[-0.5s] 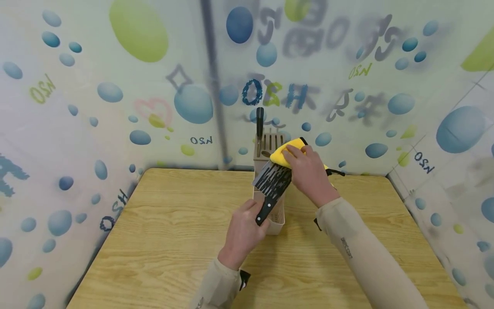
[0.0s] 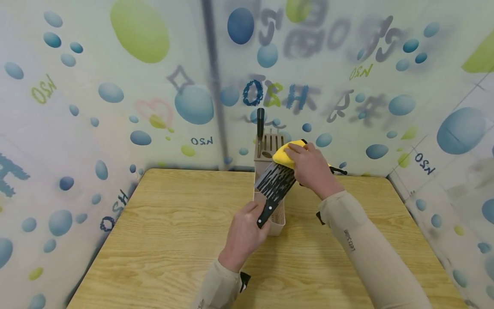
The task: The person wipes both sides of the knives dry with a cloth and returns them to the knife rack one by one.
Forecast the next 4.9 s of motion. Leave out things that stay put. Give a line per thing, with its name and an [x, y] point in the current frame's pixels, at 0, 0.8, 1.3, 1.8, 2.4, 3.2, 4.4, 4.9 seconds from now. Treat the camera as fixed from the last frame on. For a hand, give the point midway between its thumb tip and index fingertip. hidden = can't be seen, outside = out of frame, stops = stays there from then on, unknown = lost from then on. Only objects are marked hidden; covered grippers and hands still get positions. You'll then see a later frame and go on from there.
yellow cloth with black trim: [292, 154] [291, 159] [286, 165] [279, 172] [273, 176] [281, 176] [294, 158] [294, 156]
right hand: [287, 155] [286, 163] [280, 171] [273, 178] [267, 185] [275, 185] [290, 165] [289, 161]

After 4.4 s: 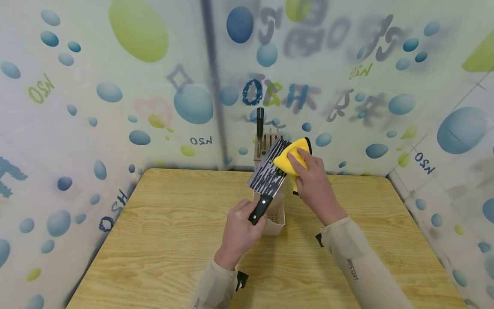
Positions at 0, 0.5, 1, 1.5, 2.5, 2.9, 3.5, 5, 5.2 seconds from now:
yellow cloth with black trim: [294, 158] [294, 156] [290, 156] [283, 161] [271, 171] [267, 177] [266, 179] [276, 160] [277, 158]
left hand: [259, 208] [262, 206] [264, 208] [265, 208] [262, 209] [260, 208] [261, 209] [265, 216] [265, 216]
right hand: [290, 165] [288, 161] [284, 161] [278, 166] [267, 179] [263, 186] [262, 190] [271, 170] [273, 166]

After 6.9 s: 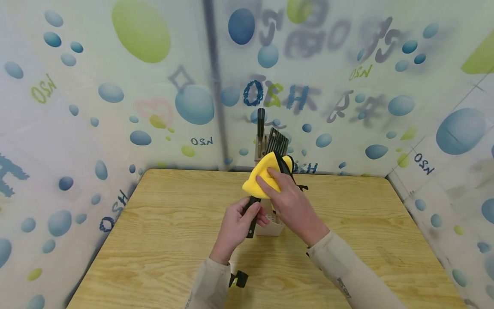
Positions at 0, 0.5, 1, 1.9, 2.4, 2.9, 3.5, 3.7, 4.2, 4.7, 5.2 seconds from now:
yellow cloth with black trim: [266, 176] [266, 175] [271, 169] [281, 152] [282, 152] [280, 157] [276, 165] [274, 169] [274, 174] [277, 178] [281, 181]
left hand: [258, 206] [256, 206] [257, 209] [258, 218] [258, 216] [257, 214] [257, 209] [256, 207] stops
right hand: [260, 187] [261, 185] [264, 177] [275, 160] [278, 159] [273, 165] [269, 176] [268, 179] [267, 186] [271, 190] [275, 192]

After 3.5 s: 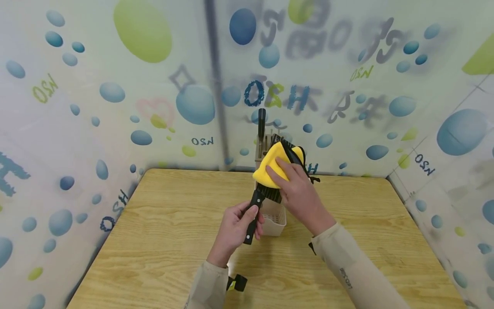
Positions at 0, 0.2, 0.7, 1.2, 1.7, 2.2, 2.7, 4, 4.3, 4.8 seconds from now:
yellow cloth with black trim: [276, 166] [275, 169] [275, 174] [278, 179] [282, 181] [286, 180] [288, 173] [290, 155] stops
right hand: [270, 176] [269, 179] [268, 186] [271, 190] [276, 193] [280, 191] [281, 181] [287, 163] [289, 162] [287, 166]

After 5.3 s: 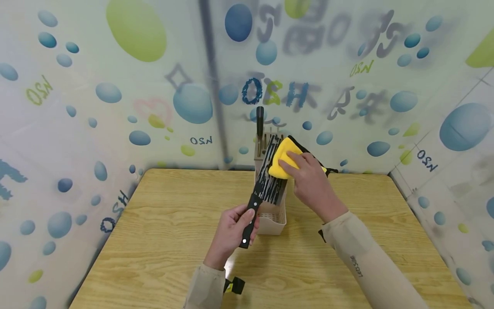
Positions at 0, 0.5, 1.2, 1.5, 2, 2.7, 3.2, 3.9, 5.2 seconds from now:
yellow cloth with black trim: [288, 158] [287, 152] [288, 146] [289, 147] [287, 155] [283, 165] [281, 174] [281, 180] [285, 165]
right hand: [285, 166] [283, 159] [283, 151] [284, 153] [281, 162] [277, 174] [275, 182] [274, 189] [280, 173]

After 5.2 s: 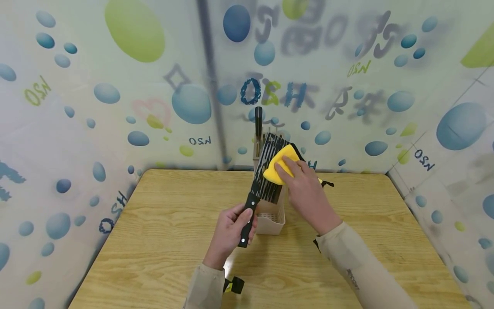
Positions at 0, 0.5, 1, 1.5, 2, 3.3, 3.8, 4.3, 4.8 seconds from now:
cleaver with striped blade and black handle: [263, 185] [268, 189] [274, 192] [275, 192] [272, 190] [264, 184] [264, 185] [267, 186] [272, 188]
yellow cloth with black trim: [283, 165] [291, 157] [297, 151] [299, 149] [296, 154] [282, 177] [281, 186] [286, 184] [293, 174]
left hand: [251, 212] [255, 215] [261, 217] [261, 218] [259, 216] [253, 214] [253, 214] [256, 216] [258, 219]
right hand: [279, 172] [285, 164] [292, 155] [294, 152] [289, 159] [274, 185] [274, 195] [279, 194] [285, 181]

